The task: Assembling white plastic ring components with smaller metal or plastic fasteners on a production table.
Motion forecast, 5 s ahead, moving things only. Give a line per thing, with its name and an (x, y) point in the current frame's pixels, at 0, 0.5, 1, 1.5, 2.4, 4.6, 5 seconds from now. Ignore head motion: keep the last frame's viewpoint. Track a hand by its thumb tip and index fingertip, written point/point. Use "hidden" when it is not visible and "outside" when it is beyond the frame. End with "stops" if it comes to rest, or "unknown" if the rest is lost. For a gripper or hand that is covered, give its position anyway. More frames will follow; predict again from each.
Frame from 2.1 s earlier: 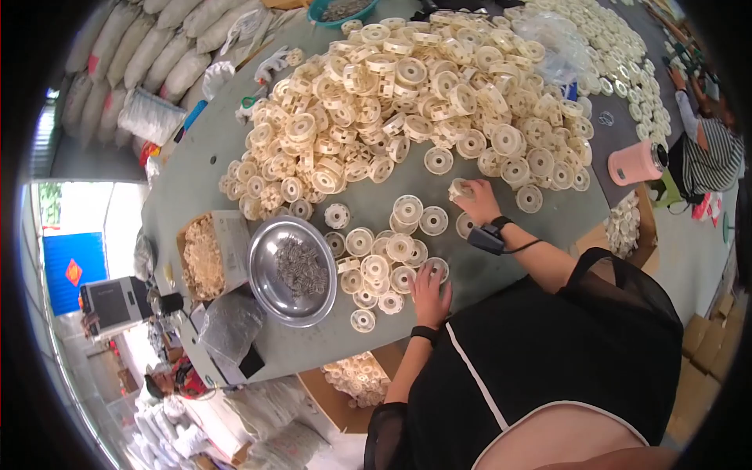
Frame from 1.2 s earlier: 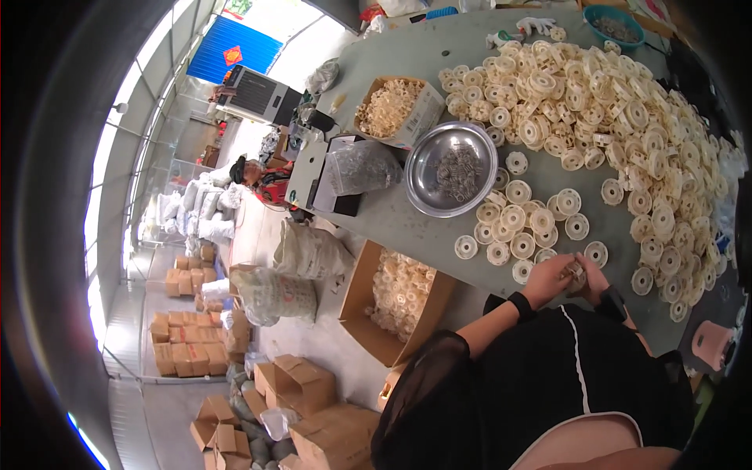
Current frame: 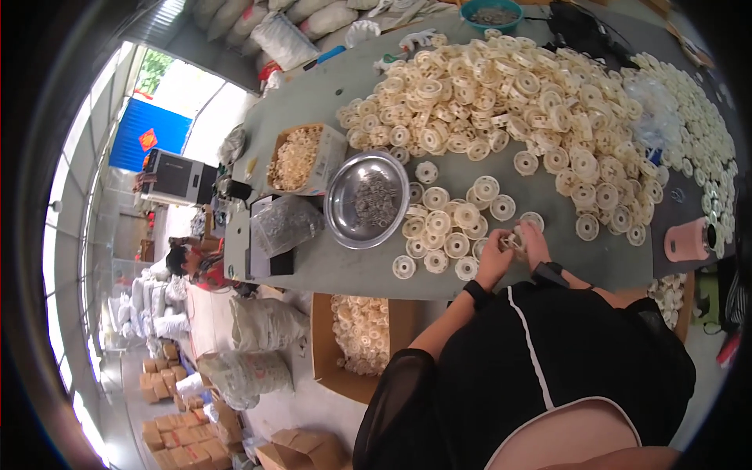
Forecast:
white plastic wheel housing: (513, 241) (524, 232) (487, 247) hidden hidden hidden hidden
cream plastic lobed insert: (506, 243) (454, 242) (413, 236) (433, 232) hidden hidden hidden
white plastic wheel housing: hidden hidden hidden hidden hidden (491, 225) (477, 249)
left hand: (510, 250)/(511, 234) (448, 237)/(455, 233) (405, 231)/(412, 232) (435, 234)/(434, 232) (406, 214)/(407, 211) (459, 225)/(464, 211) (472, 248)/(480, 231)
right hand: (525, 223)/(516, 223) (529, 216)/(522, 213) (487, 230)/(480, 231) (444, 233)/(450, 224) (454, 216)/(461, 216) (505, 208)/(490, 210) (488, 221)/(473, 234)

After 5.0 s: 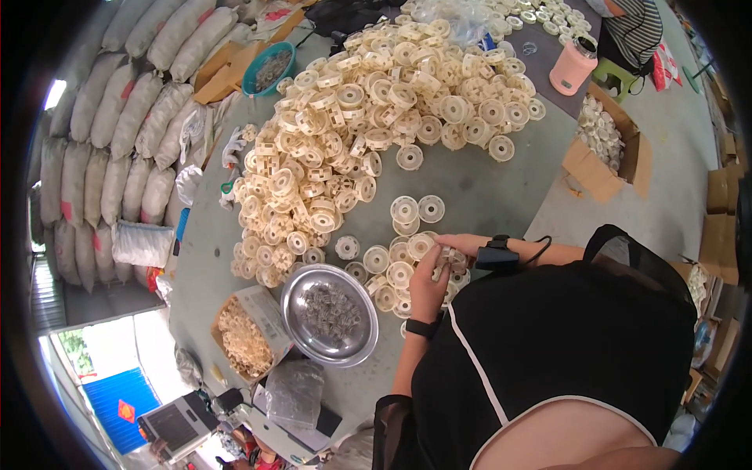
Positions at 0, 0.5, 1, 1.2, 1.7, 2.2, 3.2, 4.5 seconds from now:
white plastic wheel housing: (451, 261) (428, 255) (419, 250) (425, 251) (427, 253) hidden hidden hidden
white plastic wheel housing: (431, 209) (431, 209) (431, 209) (431, 209) (431, 209) (431, 209) (432, 206) (423, 260)
left hand: (447, 265)/(438, 246) (430, 263)/(418, 248) (418, 261)/(422, 252) (414, 267)/(418, 261) (418, 273)/(396, 257) (374, 284)/(368, 280) (367, 294)/(367, 289) (422, 267)/(410, 255)
right hand: (436, 233)/(435, 254) (425, 227)/(419, 250) (418, 260)/(418, 245) (426, 249)/(417, 242) (426, 232)/(419, 244) (420, 246)/(417, 226) (436, 208)/(436, 188) (416, 242)/(416, 252)

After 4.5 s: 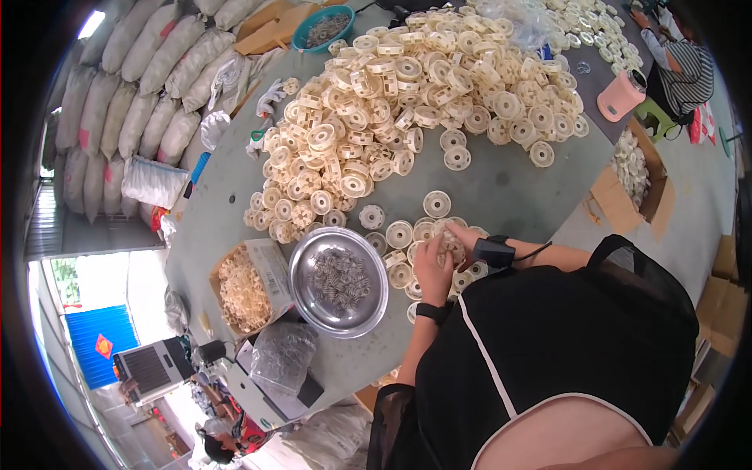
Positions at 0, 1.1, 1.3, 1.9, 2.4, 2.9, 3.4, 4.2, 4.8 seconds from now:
white plastic wheel housing: (450, 243) (446, 234) (446, 229) hidden hidden hidden hidden hidden hidden
white plastic wheel housing: (457, 157) (457, 157) (457, 157) (457, 157) (457, 157) (457, 157) (463, 160) (485, 206) (479, 207)
left hand: (446, 251)/(438, 236) (457, 252)/(451, 234) (449, 255)/(445, 240) (409, 257)/(408, 252) (412, 263)/(400, 249) (234, 296)/(231, 296) (314, 280)/(303, 274) (423, 306)/(401, 292) (430, 303)/(411, 298)
right hand: (445, 225)/(441, 236) (446, 233)/(443, 217) (447, 226)/(443, 212) (418, 252)/(418, 251) (416, 255)/(413, 249) (431, 204)/(427, 200) (462, 175)/(456, 155) (494, 221)/(480, 206) (495, 254)/(474, 223)

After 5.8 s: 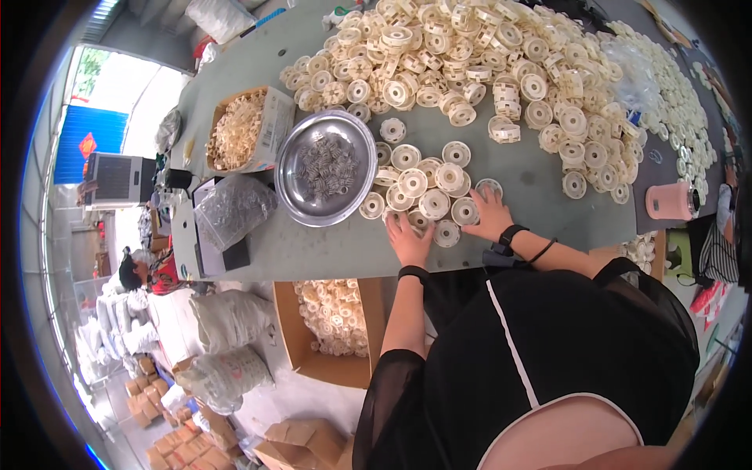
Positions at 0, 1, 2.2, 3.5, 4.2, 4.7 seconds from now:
handful of white plastic wheels: (411, 220) (374, 241) hidden hidden hidden hidden
bunch of white plastic wheels: hidden hidden (435, 204) (433, 204) (457, 181) (454, 186)
left hand: (431, 225)/(403, 210) (391, 259)/(370, 232) (417, 239)/(390, 217) (437, 211)/(425, 202) (439, 194)/(434, 187) (444, 192)/(440, 186)
right hand: (467, 230)/(475, 190) (463, 220)/(481, 183) (474, 219)/(488, 182) (478, 192)/(491, 172) (484, 159)/(483, 154) (465, 172)/(461, 164)

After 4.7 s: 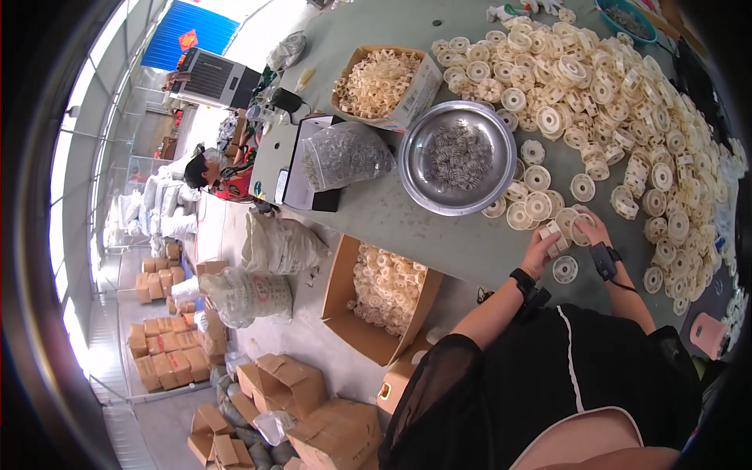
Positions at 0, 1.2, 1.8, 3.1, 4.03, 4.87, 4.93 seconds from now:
bunch of white plastic wheels: (564, 230) (369, 280) hidden hidden hidden hidden hidden
bunch of white plastic wheels: hidden (534, 209) (534, 209) (539, 236) (532, 235) (539, 225) (533, 229)
white plastic wheel housing: hidden hidden hidden (510, 216) (438, 231) stops
cream plastic lobed insert: hidden hidden hidden (510, 215) (438, 229) stops
left hand: (556, 234)/(552, 224) (351, 302)/(365, 291) (498, 228)/(482, 215) (501, 227)/(494, 213) (533, 256)/(504, 215) (538, 246)/(529, 219) (531, 251)/(522, 223)
right hand: (577, 222)/(575, 212) (394, 291)/(388, 272) (553, 273)/(566, 250) (550, 231)/(561, 210) (547, 233)/(559, 213) (553, 227)/(560, 212) (546, 231)/(554, 215)

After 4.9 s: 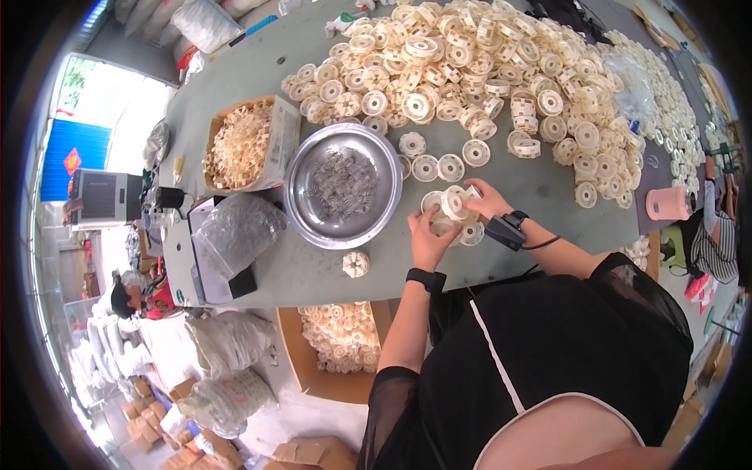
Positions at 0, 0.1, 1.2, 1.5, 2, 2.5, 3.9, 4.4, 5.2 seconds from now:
white plastic wheel housing: (355, 264) (355, 264) (365, 252) (414, 266) (395, 297) (374, 306) (401, 253) (451, 237) (481, 228)
cream plastic lobed insert: (354, 263) (354, 263) (399, 267) (411, 268) (392, 298) (371, 308) (368, 276) (338, 245) hidden
left hand: (459, 229)/(438, 208) (455, 237)/(433, 216) (382, 261)/(352, 245) (427, 273)/(402, 255) (390, 299)/(381, 284) (371, 307)/(360, 297) (367, 274)/(371, 260) (334, 244)/(333, 236) (211, 168)/(217, 161)
right hand: (465, 204)/(466, 186) (461, 211)/(461, 192) (412, 290)/(413, 276) (417, 249)/(402, 261) (390, 278)/(385, 292) (372, 279)/(365, 295) (400, 241)/(392, 240) (451, 227)/(447, 225) (475, 229)/(487, 216)

